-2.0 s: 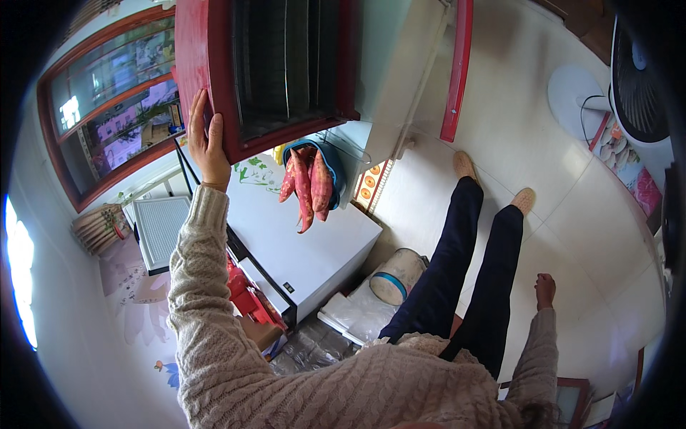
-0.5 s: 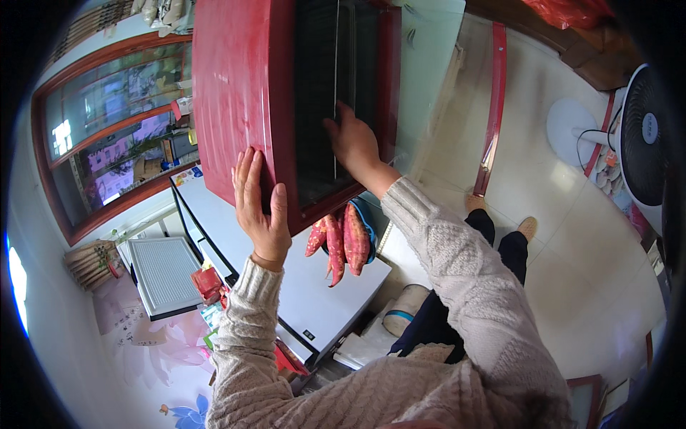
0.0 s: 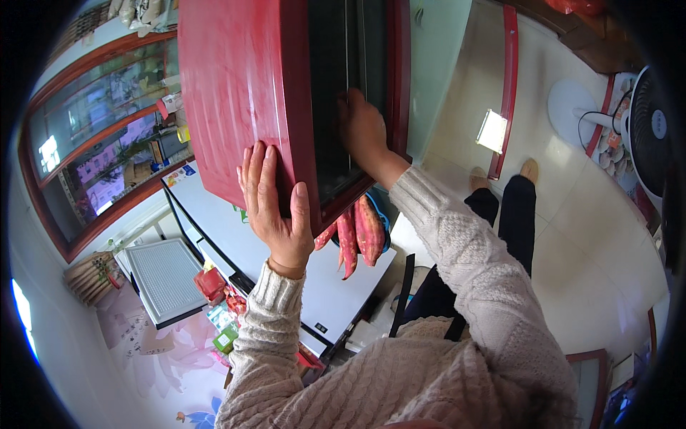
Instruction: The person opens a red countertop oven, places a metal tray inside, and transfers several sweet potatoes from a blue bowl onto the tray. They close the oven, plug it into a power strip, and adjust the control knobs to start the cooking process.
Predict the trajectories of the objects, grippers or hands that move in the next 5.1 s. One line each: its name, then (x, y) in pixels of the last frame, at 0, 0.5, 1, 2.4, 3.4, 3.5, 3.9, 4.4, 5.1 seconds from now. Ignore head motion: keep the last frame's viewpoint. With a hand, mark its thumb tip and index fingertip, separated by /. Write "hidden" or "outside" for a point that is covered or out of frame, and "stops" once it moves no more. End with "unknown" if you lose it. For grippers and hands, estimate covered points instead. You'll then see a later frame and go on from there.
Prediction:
right hand: (338, 102)/(343, 98) (347, 106)/(355, 103) (357, 112)/(363, 105) (358, 113)/(363, 110) stops

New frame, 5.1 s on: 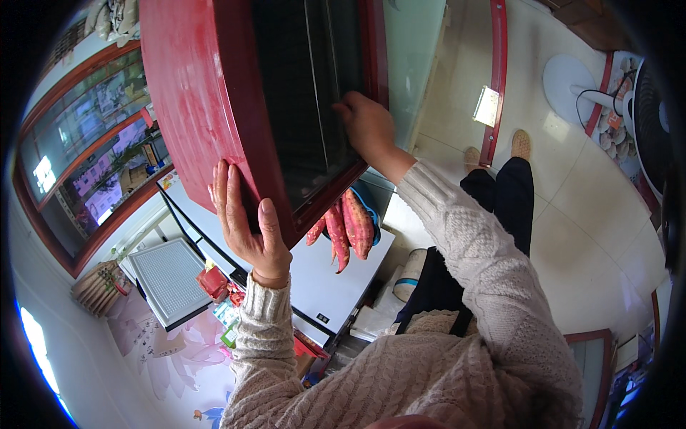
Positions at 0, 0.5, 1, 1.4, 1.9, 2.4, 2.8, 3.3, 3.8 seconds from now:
metal baking tray: hidden hidden (317, 73) (329, 76) (375, 73) (480, 92) (483, 132) (483, 169) (472, 206)
right hand: (335, 106)/(344, 105) (332, 100)/(344, 95) (316, 80)/(320, 72) (331, 81)/(332, 72) (412, 83)/(410, 75) (547, 132)/(541, 117) (546, 170)/(539, 155) (544, 203)/(539, 185) (542, 240)/(537, 220)

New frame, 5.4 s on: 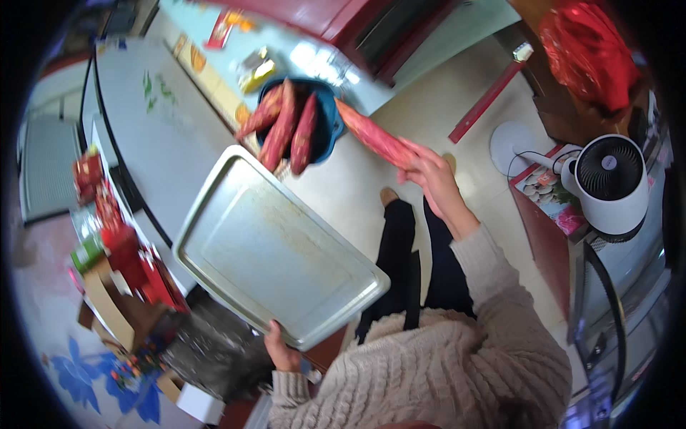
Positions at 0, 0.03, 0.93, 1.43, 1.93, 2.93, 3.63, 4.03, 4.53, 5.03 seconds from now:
metal baking tray: (277, 251) (281, 246) (305, 230) (304, 230) (287, 257) (286, 230) (288, 224) (290, 233) (296, 243) (298, 255)
tapered red sweet potato: (377, 137) (390, 131) hidden hidden hidden hidden hidden hidden hidden hidden
thick red sweet potato: (303, 134) (303, 134) (303, 134) (303, 134) (303, 133) (393, 92) hidden hidden hidden hidden
long curved sweet potato: (280, 130) (280, 130) (280, 130) (280, 130) (280, 130) (280, 130) (280, 130) (280, 130) (280, 130) (297, 139)
left hand: (274, 325)/(279, 315) (275, 318)/(281, 308) (301, 295)/(306, 289) (298, 299)/(304, 290) (287, 318)/(295, 310) (282, 291)/(291, 283) (287, 290)/(294, 284) (288, 297)/(296, 290) (291, 311)/(299, 303) (294, 316)/(302, 308)
right hand: (412, 156)/(399, 138) (424, 155)/(412, 135) outside (416, 2)/outside (307, 139)/(300, 134) (411, 85)/(407, 82) outside outside (342, 146)/(337, 141) (306, 137)/(288, 131)

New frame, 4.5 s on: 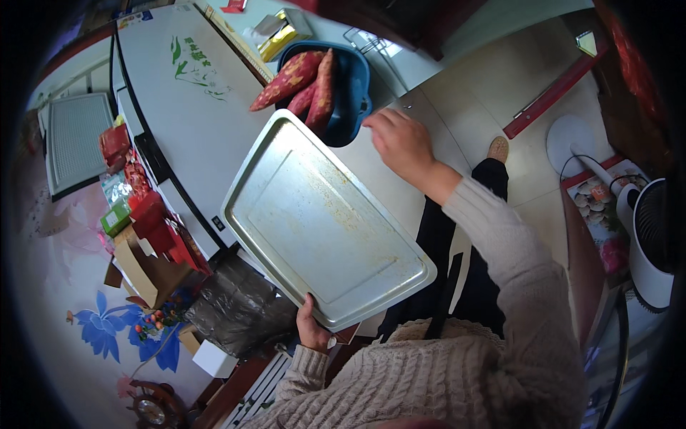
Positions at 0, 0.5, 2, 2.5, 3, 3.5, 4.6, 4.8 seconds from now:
metal baking tray: (322, 223) (324, 235) (328, 210) (336, 214) (339, 212) (354, 206) (340, 206) (336, 205)
long curved sweet potato: (322, 99) (322, 117) outside outside outside hidden hidden hidden
plump yellow-mottled sweet potato: (288, 79) (288, 79) (288, 79) (288, 79) (288, 79) (288, 79) (494, 94) outside
left hand: (306, 294)/(317, 285) (310, 298)/(321, 289) (311, 276)/(319, 272) (318, 279)/(326, 276) (320, 279)/(327, 275) (333, 276)/(340, 272) (318, 275)/(331, 276) (313, 275)/(326, 275)
right hand: (375, 128)/(369, 123) (333, 115)/(311, 108) unknown

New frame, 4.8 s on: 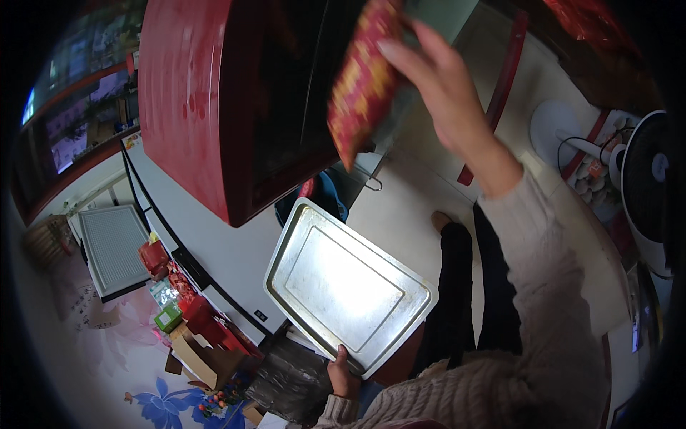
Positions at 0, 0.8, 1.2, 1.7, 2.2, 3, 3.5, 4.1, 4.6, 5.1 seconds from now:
metal baking tray: (345, 287) (345, 288) (357, 297) (350, 310) (326, 293) (317, 296) (323, 291) stops
small thin-tailed sweet potato: (307, 189) (307, 189) (307, 189) (297, 213) (365, 204) (254, 74) (257, 101) (259, 97) (259, 97) (256, 85)
left hand: (338, 347)/(351, 345) (341, 350)/(353, 347) (351, 358)/(357, 351) (348, 366)/(356, 358) (329, 347)/(339, 338) (322, 350)/(329, 343) stops
right hand: (382, 49)/(380, 30) (341, 16)/outside (320, 213)/(305, 210) (305, 206)/(292, 203) (356, 242)/(358, 203) (264, 104)/(254, 101) (282, 113)/(270, 96) (259, 25)/outside (292, 12)/outside (255, 113)/(242, 90)

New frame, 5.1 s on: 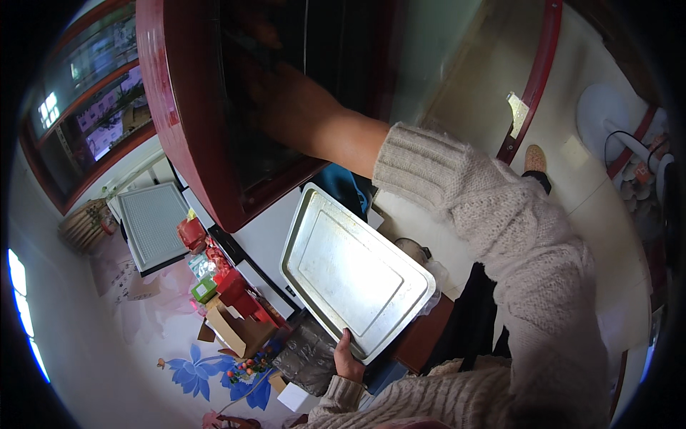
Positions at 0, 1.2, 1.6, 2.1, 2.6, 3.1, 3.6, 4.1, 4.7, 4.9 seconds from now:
metal baking tray: (352, 272) (356, 277) (354, 278) (346, 277) (344, 279) (359, 282) (370, 287) (391, 276) (389, 225) (383, 205)
blue plastic bowl: (343, 190) (343, 190) (343, 190) (343, 190) (343, 190) (343, 190) (343, 190) (332, 233) (364, 221) (359, 200)
glass oven door with red trim: (472, 70) (472, 70) (470, 46) (370, 95) (283, 45) (261, 191) stops
small thin-tailed sweet potato: (252, 80) (271, 100) (271, 100) (271, 100) hidden hidden hidden hidden hidden hidden
left hand: (346, 331)/(354, 324) (352, 331)/(362, 323) (352, 329)/(362, 320) (348, 330)/(355, 320) (345, 331)/(355, 321) (354, 333)/(364, 325) (371, 335)/(376, 327) (392, 319)/(398, 311) (394, 273)/(400, 264) (388, 253)/(395, 246)
right hand: (256, 109)/(241, 87) (328, 132)/(310, 120) (520, 125)/(519, 118) (420, 196)/(450, 135) (337, 163)/(333, 129) (506, 235)/(510, 224) (410, 222)/(419, 216) (382, 237)/(384, 235) (413, 281)/(411, 272) (435, 215)/(435, 203)

